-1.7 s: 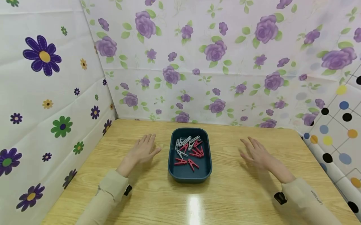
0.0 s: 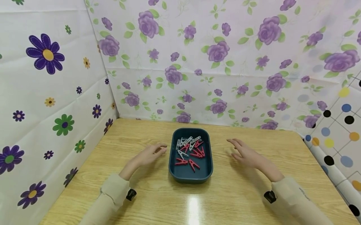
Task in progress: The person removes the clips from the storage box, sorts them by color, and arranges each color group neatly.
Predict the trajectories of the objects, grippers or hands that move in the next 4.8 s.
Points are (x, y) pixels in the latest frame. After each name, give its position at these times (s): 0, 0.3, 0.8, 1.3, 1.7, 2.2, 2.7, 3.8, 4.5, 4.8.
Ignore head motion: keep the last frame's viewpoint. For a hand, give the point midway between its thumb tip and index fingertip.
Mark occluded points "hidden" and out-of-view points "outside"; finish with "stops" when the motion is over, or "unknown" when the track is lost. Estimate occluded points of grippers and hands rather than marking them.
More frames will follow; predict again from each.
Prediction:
right hand: (226, 146) (223, 145) (217, 147) (212, 147) (209, 149) (202, 151) (197, 153) (190, 160) (192, 167) (191, 168)

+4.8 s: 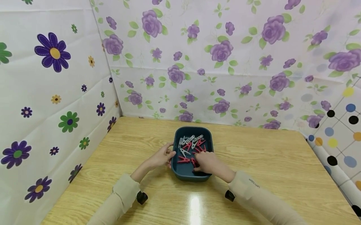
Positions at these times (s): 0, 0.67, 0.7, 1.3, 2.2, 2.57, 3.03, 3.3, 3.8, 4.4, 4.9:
red clothespin: (194, 162) (194, 159) (194, 158) (195, 149) (198, 146) (202, 144) (203, 142) (206, 141) (210, 141) (214, 140) (216, 140)
right hand: (194, 166) (194, 160) (194, 160) (193, 150) (195, 147) (199, 145) (200, 144) (202, 144) (206, 142) (210, 142) (211, 142)

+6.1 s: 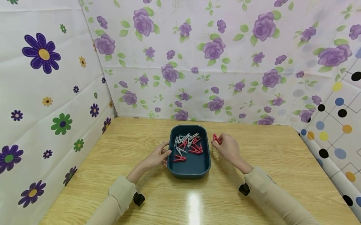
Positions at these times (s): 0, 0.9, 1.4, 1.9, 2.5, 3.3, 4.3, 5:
right hand: (212, 141) (215, 144) (215, 146) (217, 147) (216, 147) (213, 136) (206, 137) (200, 138)

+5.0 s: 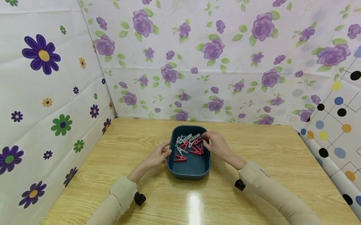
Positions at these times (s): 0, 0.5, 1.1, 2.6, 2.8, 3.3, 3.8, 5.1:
red clothespin: (200, 150) (200, 150) (199, 150) (195, 147) (195, 147) (195, 147) (194, 149) (194, 144)
right hand: (200, 138) (197, 141) (195, 144) (193, 146) (193, 146) (194, 147) (191, 151) (195, 144)

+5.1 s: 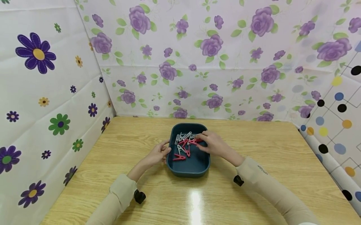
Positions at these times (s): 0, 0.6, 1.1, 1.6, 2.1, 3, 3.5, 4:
red clothespin: (193, 142) (196, 142) (199, 140) (201, 138) (205, 137) (213, 135) (217, 134) (222, 134)
right hand: (194, 142) (196, 142) (199, 141) (201, 140) (204, 139) (211, 136) (215, 135) (220, 137)

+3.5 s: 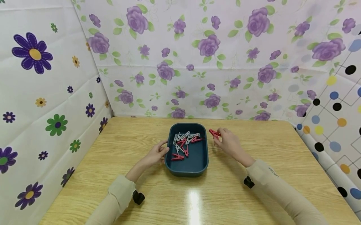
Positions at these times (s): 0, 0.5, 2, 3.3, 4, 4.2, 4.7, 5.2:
red clothespin: (215, 133) (220, 134) (224, 139) hidden hidden hidden (223, 141) (223, 141)
right hand: (213, 135) (218, 137) (222, 143) (217, 137) (205, 136) (201, 137) (191, 144) (186, 150)

